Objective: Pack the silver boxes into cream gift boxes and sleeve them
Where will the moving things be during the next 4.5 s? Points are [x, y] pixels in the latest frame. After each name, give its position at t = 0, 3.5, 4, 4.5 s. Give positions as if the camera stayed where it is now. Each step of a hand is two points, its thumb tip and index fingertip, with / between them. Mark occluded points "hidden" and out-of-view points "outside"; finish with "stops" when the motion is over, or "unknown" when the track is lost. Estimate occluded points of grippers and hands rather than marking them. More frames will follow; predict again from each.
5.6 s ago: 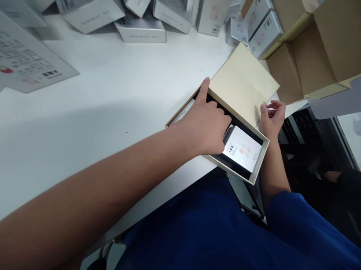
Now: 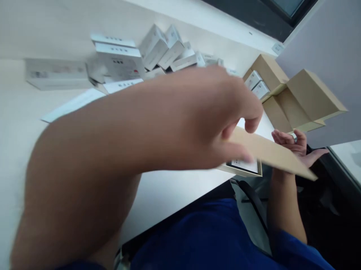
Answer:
cream gift box: [313, 97] hidden hidden [219, 137]

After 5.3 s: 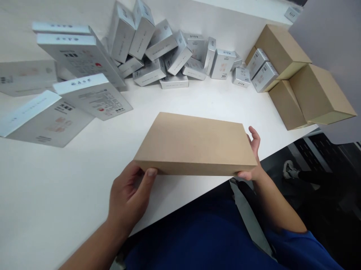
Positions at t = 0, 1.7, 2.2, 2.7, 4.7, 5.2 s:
cream gift box: [196, 144] hidden hidden [227, 153] [224, 156] [221, 159]
silver tea box: [48, 120] [48, 120] [48, 120] [52, 120] [60, 125] [87, 129]
silver tea box: [95, 97] [95, 97] [95, 97] [95, 97] outside [64, 119]

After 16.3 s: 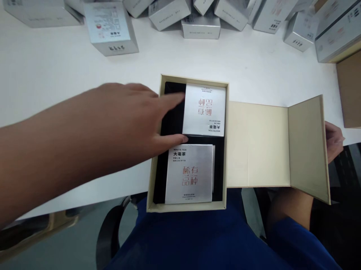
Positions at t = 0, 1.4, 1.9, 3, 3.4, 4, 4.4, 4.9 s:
cream gift box: [226, 144] [227, 147] [227, 147] [226, 145] [223, 144] [219, 124] [223, 124] [222, 124]
silver tea box: hidden [204, 115] [206, 115] [204, 110] [166, 114] stops
silver tea box: [190, 174] [190, 174] [190, 174] [190, 174] [190, 174] [190, 174] [195, 174] [201, 171]
right hand: [353, 137]/[314, 123] [345, 133]/[311, 125] [350, 134]/[313, 125] [356, 134]/[314, 126] unknown

